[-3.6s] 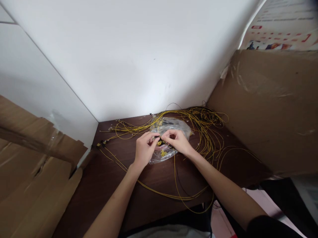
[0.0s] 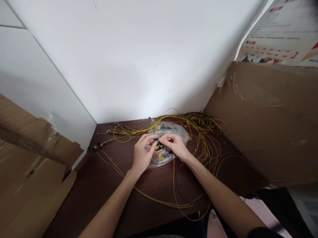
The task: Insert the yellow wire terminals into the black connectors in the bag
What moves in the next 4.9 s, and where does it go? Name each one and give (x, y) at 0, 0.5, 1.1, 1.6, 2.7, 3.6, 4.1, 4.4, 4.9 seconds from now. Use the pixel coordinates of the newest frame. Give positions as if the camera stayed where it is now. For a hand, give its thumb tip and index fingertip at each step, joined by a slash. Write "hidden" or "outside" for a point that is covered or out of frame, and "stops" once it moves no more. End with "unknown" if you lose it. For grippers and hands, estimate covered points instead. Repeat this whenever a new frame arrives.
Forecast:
left hand: (156, 143)/(159, 138) (154, 142)/(155, 139) (156, 144)/(157, 141) (155, 142)/(156, 139) (152, 139)/(151, 138) (154, 141)/(154, 140) stops

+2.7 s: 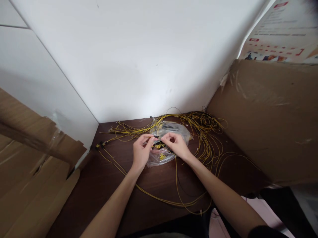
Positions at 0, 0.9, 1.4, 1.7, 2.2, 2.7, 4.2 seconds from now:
yellow and black wire pair: (177, 185) (173, 188) (172, 188) (172, 187) (172, 187) (172, 188) (169, 189)

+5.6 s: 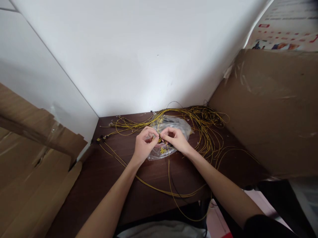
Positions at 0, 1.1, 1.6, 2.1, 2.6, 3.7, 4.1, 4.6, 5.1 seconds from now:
left hand: (159, 137)/(159, 139) (156, 135)/(157, 134) (155, 133)/(155, 130) (156, 133)/(157, 130) (157, 135)/(158, 131) (158, 135)/(160, 132) (157, 137)/(162, 135) (160, 138)/(161, 137) (159, 138)/(160, 137)

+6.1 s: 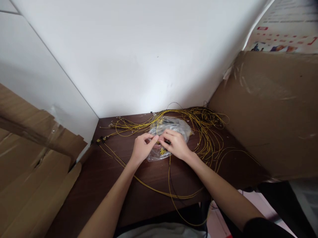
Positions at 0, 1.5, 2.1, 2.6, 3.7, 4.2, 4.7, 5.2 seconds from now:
yellow and black wire pair: (169, 185) (169, 184) (167, 184) (170, 182) (178, 180) (178, 180) (180, 177) (180, 178)
left hand: (158, 137)/(158, 140) (159, 137)/(159, 138) (163, 139)/(164, 138) (160, 137)/(161, 137) (152, 132)/(153, 134) (161, 139)/(163, 136) (156, 135)/(156, 132) (156, 136)/(157, 131)
right hand: (161, 140)/(161, 143) (161, 136)/(161, 138) (162, 134)/(163, 134) (160, 136)/(158, 133) (161, 137)/(164, 140) (162, 137)/(160, 138) (163, 134)/(164, 137) (163, 134)/(164, 137)

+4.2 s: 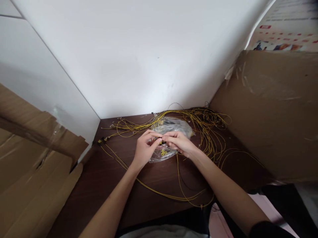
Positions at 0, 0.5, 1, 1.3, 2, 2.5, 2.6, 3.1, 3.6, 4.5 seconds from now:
left hand: (162, 140)/(164, 137) (156, 136)/(157, 133) (157, 137)/(158, 132) (158, 137)/(159, 134) (161, 139)/(163, 137) (159, 139)/(161, 136) (158, 138)/(160, 136) (160, 139)/(162, 137) stops

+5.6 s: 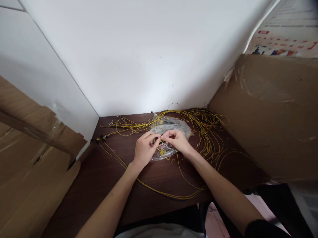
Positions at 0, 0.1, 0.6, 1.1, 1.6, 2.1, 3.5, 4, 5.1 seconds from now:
yellow and black wire pair: (183, 176) (183, 176) (186, 173) (186, 173) (185, 172) stops

